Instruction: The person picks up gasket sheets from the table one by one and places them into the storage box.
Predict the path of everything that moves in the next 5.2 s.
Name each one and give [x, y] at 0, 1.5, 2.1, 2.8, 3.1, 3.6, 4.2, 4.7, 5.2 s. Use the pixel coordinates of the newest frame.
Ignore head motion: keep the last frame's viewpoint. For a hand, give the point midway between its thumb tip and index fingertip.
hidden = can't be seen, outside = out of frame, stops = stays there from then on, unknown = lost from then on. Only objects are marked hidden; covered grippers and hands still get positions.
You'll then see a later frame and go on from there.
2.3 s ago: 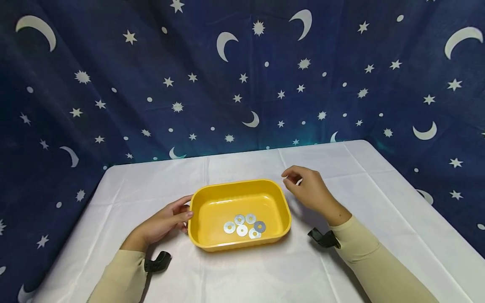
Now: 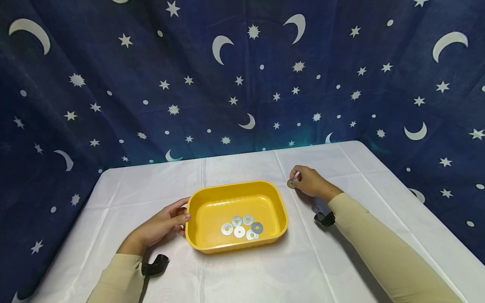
silver metal washer: [292, 183] [247, 195] [243, 206] [245, 209] stops
right hand: [293, 183] [250, 194] [244, 205] [245, 209] [245, 208] [247, 197] [278, 190] [296, 189] [311, 191]

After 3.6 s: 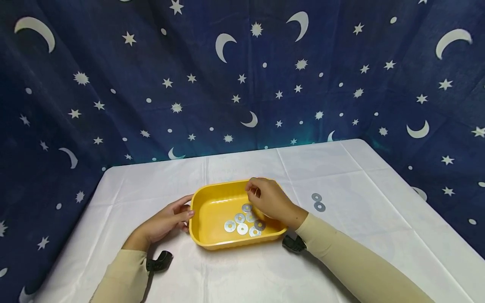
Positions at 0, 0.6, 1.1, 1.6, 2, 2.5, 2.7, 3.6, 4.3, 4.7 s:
right hand: [250, 195] [280, 187] [299, 187] [314, 189] [318, 194] [319, 197] [319, 198] [320, 199] [318, 193] [313, 191]

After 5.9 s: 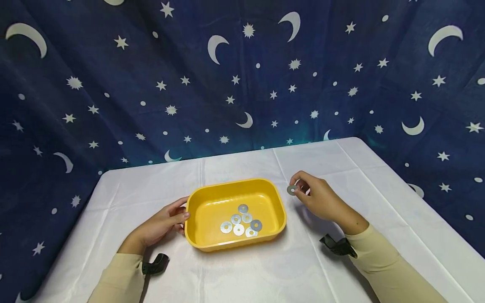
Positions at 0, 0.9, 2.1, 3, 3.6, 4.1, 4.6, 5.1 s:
silver metal washer: [292, 189] [255, 184] [228, 195] [223, 211] stops
right hand: [294, 190] [254, 185] [228, 197] [224, 211] [227, 210] [227, 202] [241, 188] [270, 192]

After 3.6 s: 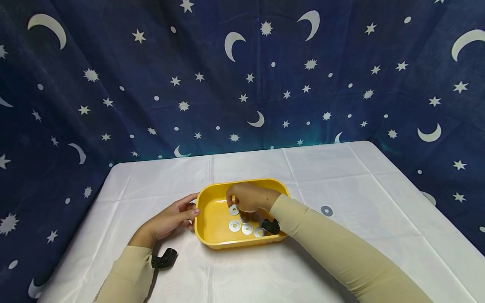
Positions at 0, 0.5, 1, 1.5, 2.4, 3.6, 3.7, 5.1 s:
right hand: [237, 209] [237, 201] [254, 188] [282, 193] [315, 198] [330, 213] [330, 213] [323, 204]

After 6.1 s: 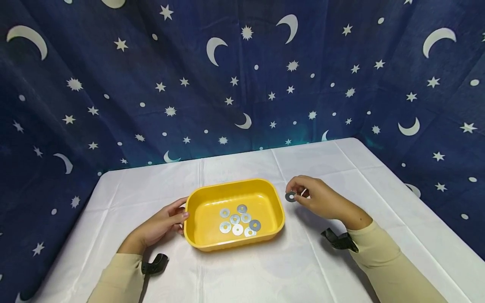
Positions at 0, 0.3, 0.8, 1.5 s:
silver metal washer: [291, 196] [285, 196] [266, 198] [252, 207]
right hand: [293, 197] [287, 197] [266, 199] [251, 206]

